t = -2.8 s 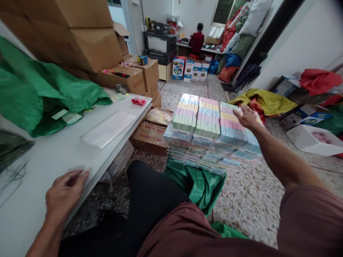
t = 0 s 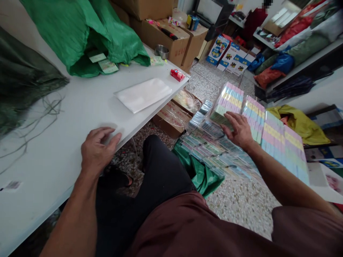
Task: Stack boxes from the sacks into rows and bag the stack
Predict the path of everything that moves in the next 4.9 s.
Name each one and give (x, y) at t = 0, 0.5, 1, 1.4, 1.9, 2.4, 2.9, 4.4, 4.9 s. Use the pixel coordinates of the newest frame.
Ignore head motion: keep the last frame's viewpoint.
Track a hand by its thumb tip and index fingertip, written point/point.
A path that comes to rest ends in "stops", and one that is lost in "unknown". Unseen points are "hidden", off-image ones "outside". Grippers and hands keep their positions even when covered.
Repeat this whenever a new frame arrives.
left hand: (119, 135)/(114, 130) (138, 127)/(128, 119) (229, 103)/(223, 100) (228, 107)/(226, 106) (227, 108)/(226, 106) (227, 107)/(225, 106) (227, 107)/(225, 106) (224, 109)/(222, 106) (224, 104)/(217, 98)
right hand: (220, 128)/(221, 113) (201, 137)/(197, 130) (204, 136)/(202, 135) (205, 135)/(202, 133) (222, 142)/(218, 142) (237, 160)/(233, 162) (242, 171)/(240, 175) (289, 151)/(276, 156) (293, 129)/(303, 127)

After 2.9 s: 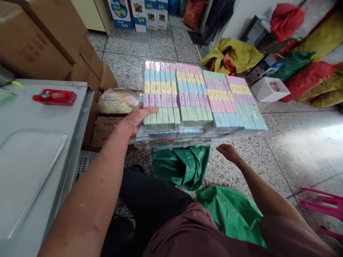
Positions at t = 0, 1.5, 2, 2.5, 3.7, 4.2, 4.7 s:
left hand: (159, 109)/(159, 102) (157, 115)/(157, 104) (151, 110)/(143, 99) (163, 134)/(150, 110) unknown
right hand: (218, 147)/(218, 151) (243, 105)/(235, 114) (236, 85)/(243, 76) (177, 66)/(181, 67) (206, 92)/(206, 83) unknown

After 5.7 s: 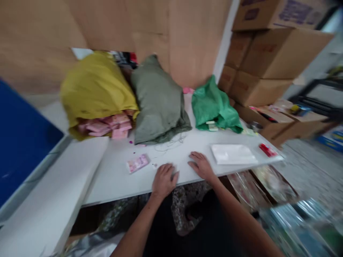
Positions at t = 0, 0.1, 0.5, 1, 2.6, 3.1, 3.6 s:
right hand: (189, 163)/(188, 157) (189, 163)/(188, 157) (189, 162)/(188, 157) (189, 159)/(188, 155) (207, 102)/(207, 114) (203, 115)/(205, 127) (196, 135)/(192, 138)

